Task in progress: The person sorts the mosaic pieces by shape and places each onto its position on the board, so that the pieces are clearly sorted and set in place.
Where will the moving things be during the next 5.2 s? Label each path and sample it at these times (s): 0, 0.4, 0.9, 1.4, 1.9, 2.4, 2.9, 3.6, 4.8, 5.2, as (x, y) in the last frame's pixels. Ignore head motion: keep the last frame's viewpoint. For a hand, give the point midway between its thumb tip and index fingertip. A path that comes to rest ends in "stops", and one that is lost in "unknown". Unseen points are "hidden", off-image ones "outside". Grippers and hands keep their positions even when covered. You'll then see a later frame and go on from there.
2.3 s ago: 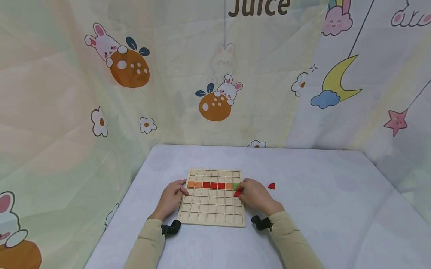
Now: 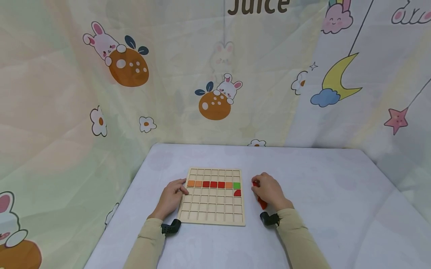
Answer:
red quarter-circle mosaic piece: (256, 183) (255, 184) (254, 184) (247, 183) (238, 186) (232, 191) (229, 192) stops
right hand: (254, 186) (257, 187) (257, 187) (249, 184) (240, 188) (233, 191) (232, 192) (234, 191) (269, 180) (274, 182)

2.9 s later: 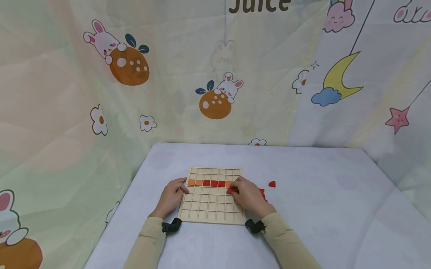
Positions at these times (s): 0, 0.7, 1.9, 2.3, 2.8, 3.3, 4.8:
red quarter-circle mosaic piece: (272, 184) (272, 184) hidden (271, 184) (272, 185) (272, 184) (257, 180)
right hand: (232, 191) (235, 190) (270, 180) (275, 182) (277, 185) (277, 185) (259, 182)

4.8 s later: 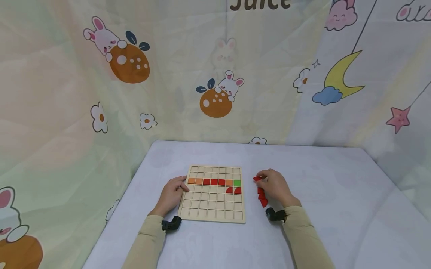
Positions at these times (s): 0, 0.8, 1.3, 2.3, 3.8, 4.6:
red quarter-circle mosaic piece: (257, 179) (243, 180) (233, 184) (224, 186) (221, 190) (222, 190)
right hand: (259, 181) (245, 182) (234, 187) (225, 189) (223, 190) (249, 183)

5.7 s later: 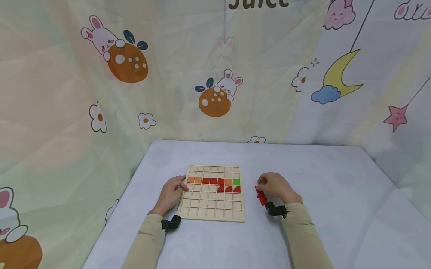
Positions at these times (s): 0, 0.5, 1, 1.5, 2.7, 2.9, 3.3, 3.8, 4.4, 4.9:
red quarter-circle mosaic piece: (257, 188) (254, 187) (253, 189) (250, 187) (237, 181) (233, 182) (228, 184) (220, 186) (214, 187) (212, 188)
right hand: (260, 188) (253, 189) (255, 193) (252, 190) (239, 184) (236, 184) (229, 186) (222, 187) (215, 188) (215, 189)

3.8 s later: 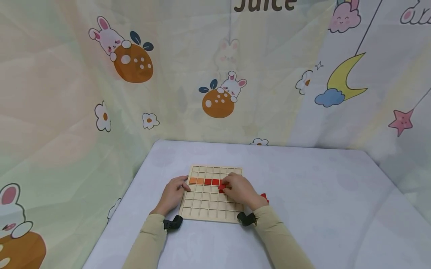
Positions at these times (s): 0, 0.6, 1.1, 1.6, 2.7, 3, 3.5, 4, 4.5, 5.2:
right hand: (224, 188) (218, 189) (217, 190) (219, 188) (237, 183) (242, 185) (256, 190) (264, 193) stops

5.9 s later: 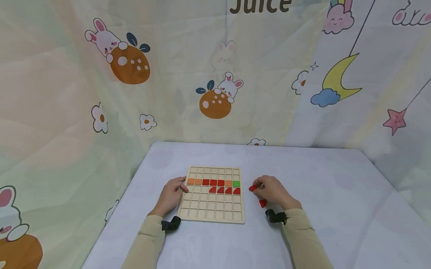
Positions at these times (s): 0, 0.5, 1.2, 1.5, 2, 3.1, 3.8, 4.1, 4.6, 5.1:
red quarter-circle mosaic piece: (253, 188) (247, 185) (237, 184) (231, 185) (221, 185) (208, 190) (205, 189) stops
right hand: (256, 190) (249, 187) (238, 188) (232, 188) (223, 188) (209, 191) stops

